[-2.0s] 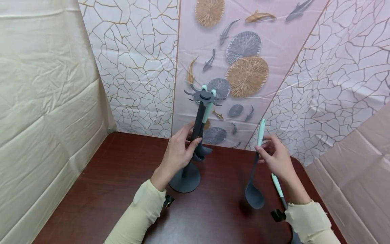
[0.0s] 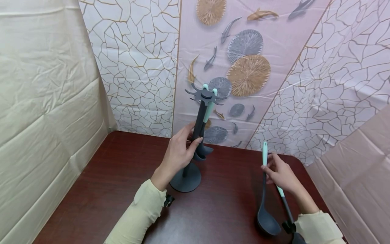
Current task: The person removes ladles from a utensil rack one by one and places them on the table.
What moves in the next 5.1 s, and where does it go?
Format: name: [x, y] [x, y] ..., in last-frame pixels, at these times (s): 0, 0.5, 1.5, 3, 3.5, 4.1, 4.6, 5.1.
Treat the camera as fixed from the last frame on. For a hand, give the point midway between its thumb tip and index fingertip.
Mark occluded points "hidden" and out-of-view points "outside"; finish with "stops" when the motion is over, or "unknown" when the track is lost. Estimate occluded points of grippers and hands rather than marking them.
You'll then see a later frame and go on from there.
gray ladle with mint handle: [264, 190] [265, 195] [266, 203] [265, 206] stops
right hand: [265, 162] [265, 167] [263, 176] [261, 182] stops

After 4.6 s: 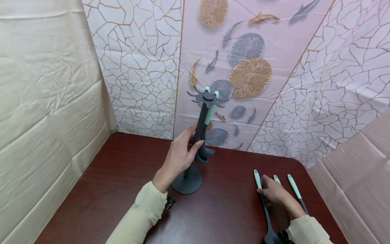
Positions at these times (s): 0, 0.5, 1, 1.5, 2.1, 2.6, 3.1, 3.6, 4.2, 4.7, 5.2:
gray ladle with mint handle: [207, 127] [207, 127] [207, 127] [207, 127] [207, 127] [207, 127] [207, 127] [207, 127] [210, 135] [210, 137] [210, 138]
left hand: [206, 133] [206, 133] [206, 133] [206, 130] [209, 117] [211, 116] [212, 115] [211, 115] [210, 112] [209, 114] [209, 115]
right hand: [262, 187] [262, 187] [262, 187] [264, 182] [254, 167] [244, 157] [235, 143] [230, 136] [226, 133] [223, 130] [224, 115]

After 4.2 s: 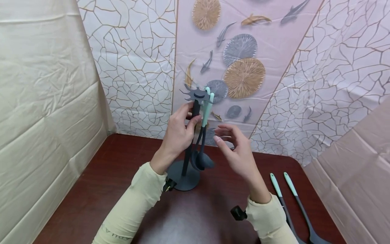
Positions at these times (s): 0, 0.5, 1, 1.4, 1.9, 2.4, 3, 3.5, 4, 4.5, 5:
gray ladle with mint handle: [205, 134] [205, 136] [205, 137] [205, 137] [205, 136] [205, 136] [205, 137] [207, 140] [204, 143] [202, 142] [200, 141]
right hand: [220, 132] [217, 128] [217, 114] [215, 110] [211, 110] [213, 112] [214, 114] [216, 114] [216, 112] stops

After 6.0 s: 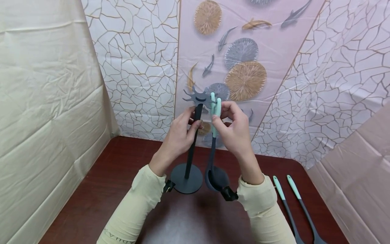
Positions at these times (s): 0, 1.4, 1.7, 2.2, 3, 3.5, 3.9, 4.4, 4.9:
gray ladle with mint handle: [213, 146] [214, 151] [212, 151] [217, 152] [222, 146] [230, 150] [232, 148] [238, 149] [241, 153]
right hand: [219, 112] [222, 119] [226, 118] [229, 119] [236, 125] [239, 126] [245, 119] [253, 116] [256, 119]

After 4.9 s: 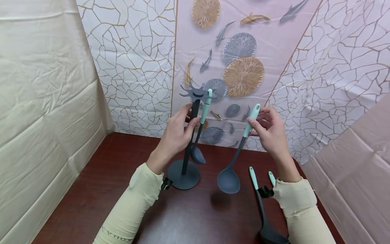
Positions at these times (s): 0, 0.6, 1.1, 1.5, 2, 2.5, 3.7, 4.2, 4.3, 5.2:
gray ladle with mint handle: [239, 150] [241, 157] [242, 165] [243, 171] [242, 179] [242, 185] [242, 197] [242, 198] [242, 199] [242, 202]
right hand: [254, 115] [252, 121] [249, 131] [248, 136] [246, 145] [243, 150] [241, 162] stops

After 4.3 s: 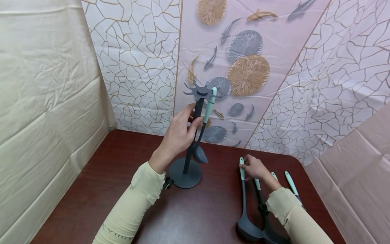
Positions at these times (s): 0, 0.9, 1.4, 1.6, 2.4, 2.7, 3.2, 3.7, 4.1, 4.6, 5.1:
right hand: [244, 163] [242, 165] [241, 167] [241, 167] [242, 167] [242, 168] [241, 165] [238, 160] [237, 156] [236, 152] [233, 148]

